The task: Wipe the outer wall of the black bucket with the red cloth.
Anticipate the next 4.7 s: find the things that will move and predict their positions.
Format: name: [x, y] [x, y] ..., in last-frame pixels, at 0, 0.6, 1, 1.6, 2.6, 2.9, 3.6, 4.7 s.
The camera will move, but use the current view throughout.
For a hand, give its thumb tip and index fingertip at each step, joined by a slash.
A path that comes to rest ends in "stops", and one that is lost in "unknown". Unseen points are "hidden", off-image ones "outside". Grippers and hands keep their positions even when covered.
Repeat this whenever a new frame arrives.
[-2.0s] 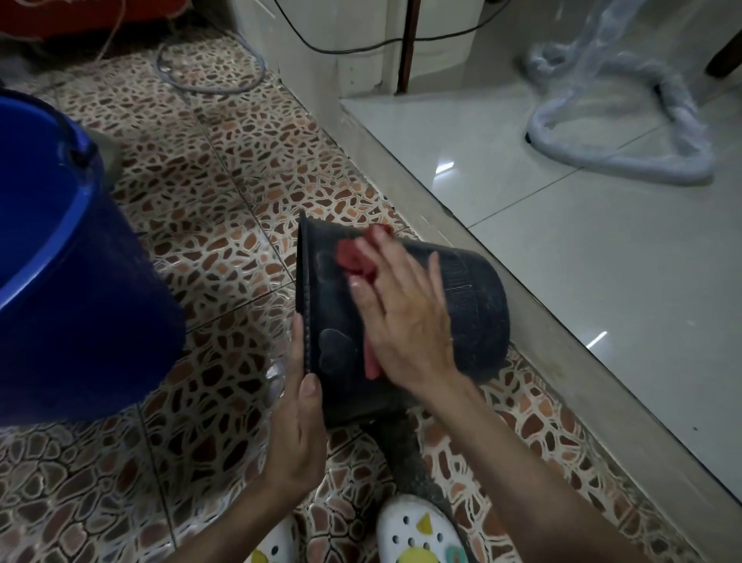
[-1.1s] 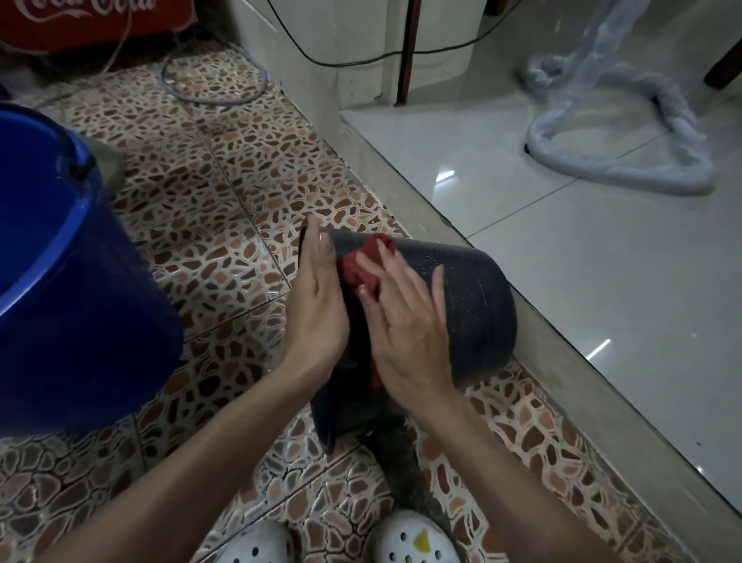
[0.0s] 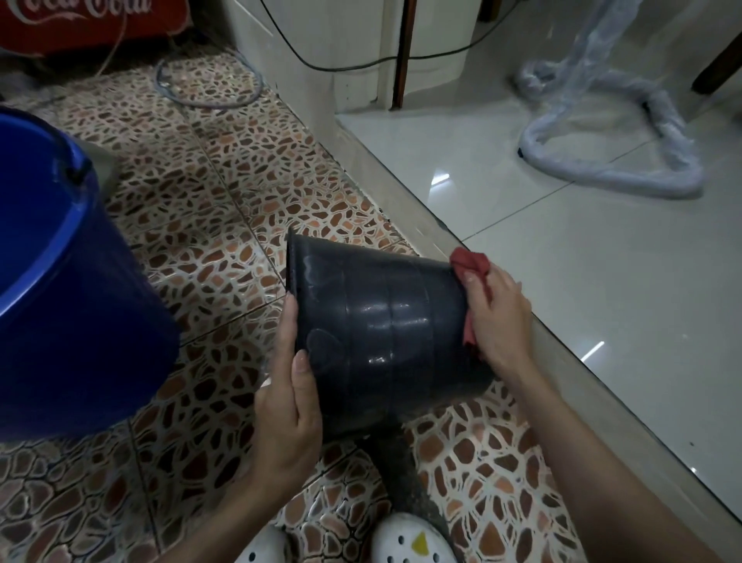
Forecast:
black bucket: [392, 332] [386, 337] [380, 339] [377, 337] [382, 335] [386, 344] [387, 338] [382, 341]
red cloth: [468, 276] [458, 279] [387, 284] [466, 278] [484, 268] [391, 292] [326, 293] [453, 272]
left hand: [304, 354]/[289, 297] [304, 382]/[289, 319] [282, 211]/[288, 218] [298, 347]/[280, 297] [291, 269]/[277, 248] [292, 264]/[311, 259] [287, 303]/[309, 275] [297, 330]/[307, 293]
right hand: [478, 268]/[469, 267] [458, 277]/[450, 277] [386, 306]/[379, 267] [472, 269]/[462, 277] [488, 246]/[496, 237] [362, 312]/[371, 264] [327, 310]/[326, 265] [445, 267]/[447, 250]

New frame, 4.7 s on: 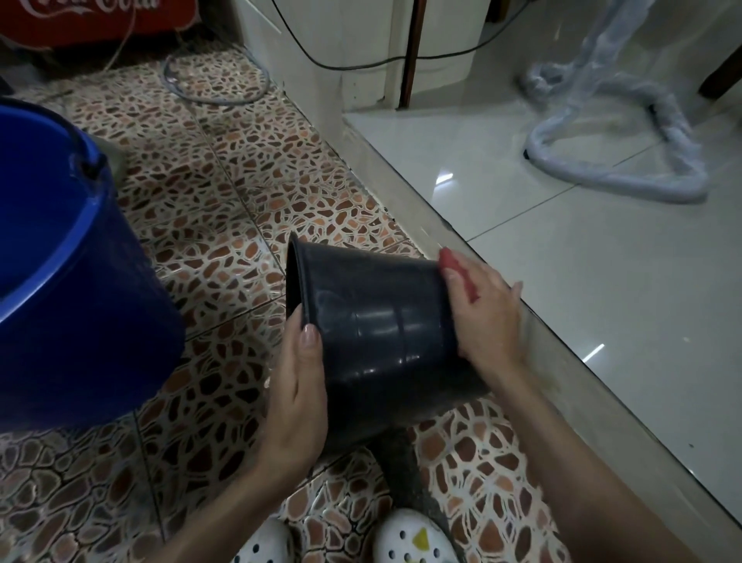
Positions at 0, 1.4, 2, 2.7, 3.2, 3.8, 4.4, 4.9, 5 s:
black bucket: [388, 339] [401, 331] [403, 322] [397, 325] [401, 334] [405, 311] [396, 338] [391, 333] [391, 341]
red cloth: [458, 273] [351, 268] [351, 302] [470, 279] [396, 268] [342, 280] [482, 293] [335, 303] [319, 280]
left hand: [307, 327]/[315, 290] [315, 290]/[344, 266] [315, 330]/[326, 293] [324, 347]/[334, 307] [320, 318]/[342, 306] [306, 257]/[346, 259] [324, 315]/[331, 289] [286, 261]/[300, 249] [290, 283]/[311, 262]
right hand: [451, 268]/[452, 251] [355, 277]/[357, 242] [361, 322]/[359, 280] [455, 294]/[457, 266] [399, 271]/[398, 243] [341, 311]/[340, 268] [484, 296]/[486, 272] [347, 319]/[342, 282] [327, 301]/[326, 263]

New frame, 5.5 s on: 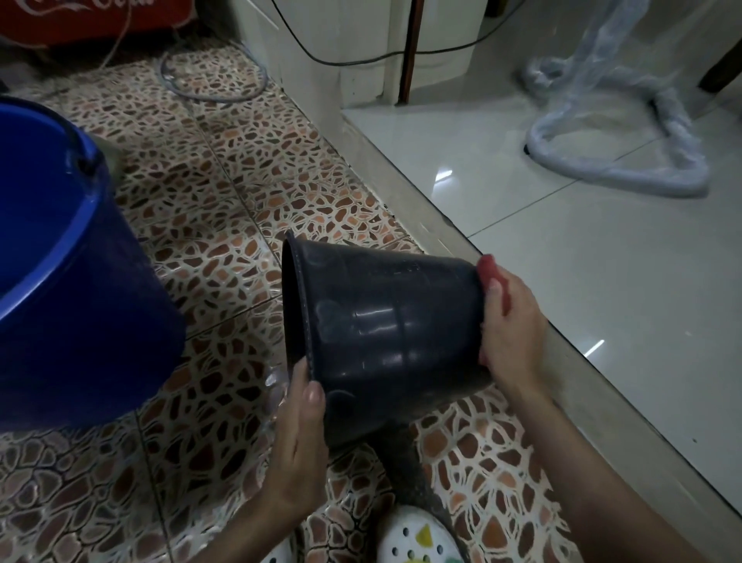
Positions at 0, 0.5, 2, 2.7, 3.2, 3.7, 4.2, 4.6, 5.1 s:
red cloth: [490, 282] [326, 273] [507, 276] [465, 269] [340, 286] [493, 280] [353, 275] [476, 271] [358, 257]
left hand: [314, 365]/[332, 325] [303, 273]/[327, 259] [321, 281]/[362, 286] [314, 327]/[323, 295] [318, 249]/[352, 259] [321, 315]/[350, 294] [297, 251]/[329, 250] [301, 300]/[327, 282] [309, 281]/[319, 267]
right hand: [501, 286]/[499, 268] [334, 290]/[334, 251] [504, 288]/[505, 265] [472, 275]/[473, 251] [352, 300]/[353, 265] [510, 280]/[507, 262] [360, 299]/[365, 246] [484, 276]/[489, 253] [368, 270]/[366, 239]

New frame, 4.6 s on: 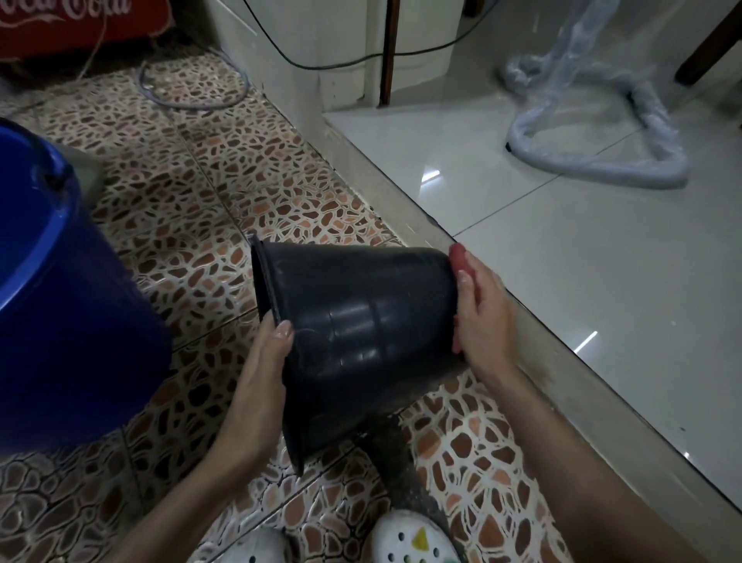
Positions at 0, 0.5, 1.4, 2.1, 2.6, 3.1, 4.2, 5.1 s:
black bucket: [362, 340] [370, 342] [371, 348] [374, 333] [365, 329] [364, 329] [372, 339] [380, 362]
red cloth: [460, 270] [340, 262] [431, 258] [336, 276] [460, 260] [434, 264] [469, 261] [354, 317]
left hand: [282, 308]/[309, 288] [289, 288]/[301, 273] [290, 351]/[310, 316] [274, 254]/[306, 248] [285, 319]/[308, 297] [294, 366]/[319, 342] [282, 322]/[299, 298] [272, 246]/[318, 262]
right hand: [468, 275]/[473, 252] [350, 274]/[347, 243] [446, 263]/[439, 247] [346, 296]/[345, 260] [448, 278]/[444, 255] [437, 275]/[438, 253] [458, 273]/[452, 257] [354, 337]/[346, 298]

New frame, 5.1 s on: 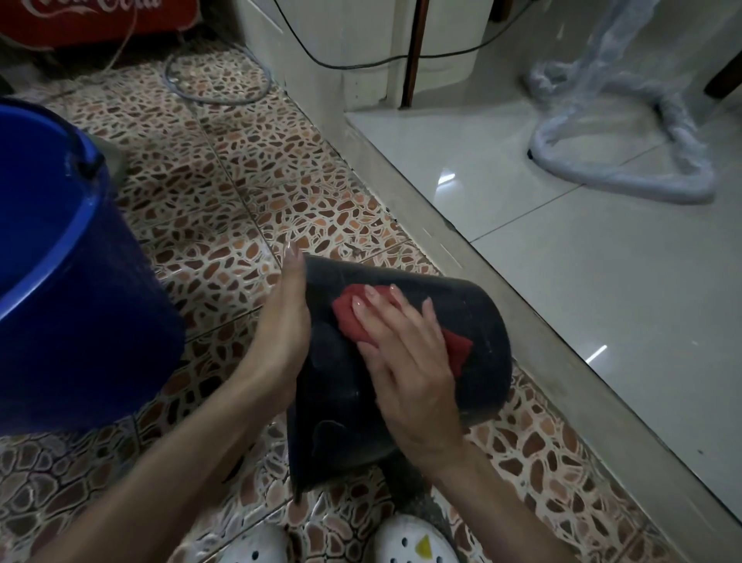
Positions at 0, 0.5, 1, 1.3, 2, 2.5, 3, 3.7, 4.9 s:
black bucket: [394, 366] [371, 345] [372, 349] [378, 345] [384, 346] [378, 328] [383, 336] [381, 324] [381, 307]
red cloth: [371, 319] [452, 262] [335, 275] [469, 266] [355, 279] [482, 259] [457, 262] [476, 265] [329, 291]
left hand: [293, 245]/[336, 262] [288, 303]/[308, 275] [284, 324]/[308, 297] [285, 334]/[315, 306] [293, 301]/[323, 288] [300, 326]/[328, 313] [307, 377]/[324, 348] [294, 336]/[320, 317] [285, 245]/[315, 265]
right hand: [370, 339]/[363, 300] [464, 272]/[464, 251] [340, 280]/[338, 250] [483, 271]/[477, 263] [370, 294]/[367, 259] [470, 275]/[470, 251] [465, 264]/[459, 250] [491, 274]/[488, 260] [350, 315]/[355, 272]

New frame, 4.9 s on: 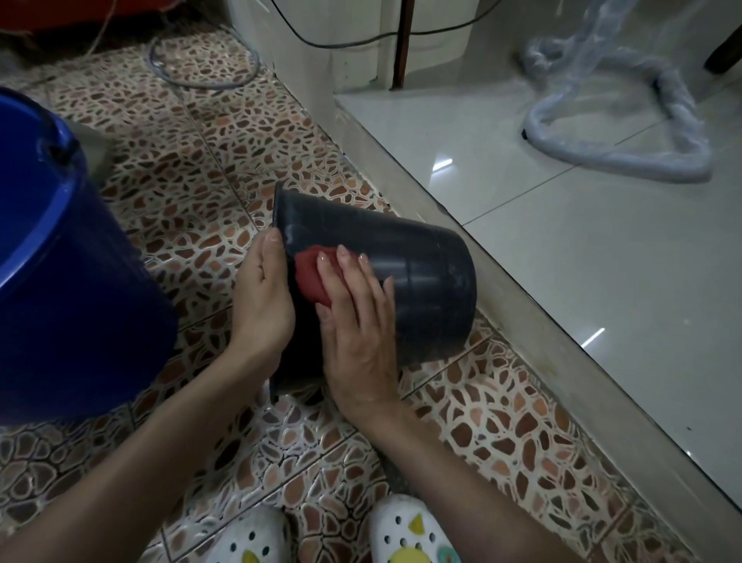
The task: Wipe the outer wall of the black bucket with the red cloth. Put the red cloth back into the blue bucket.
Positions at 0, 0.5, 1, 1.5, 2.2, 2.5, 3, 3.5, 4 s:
black bucket: [371, 290] [359, 276] [342, 220] [354, 212] stops
red cloth: [317, 274] [479, 260] [444, 284] [422, 324] [106, 465] hidden outside outside outside
left hand: [270, 228]/[302, 248] [309, 214]/[303, 208] [329, 234]/[326, 217] [332, 296]/[341, 254] outside unknown
right hand: [339, 298]/[342, 255] [485, 269]/[491, 247] [452, 285]/[448, 260] [412, 321]/[414, 295] [184, 485]/[166, 327] unknown

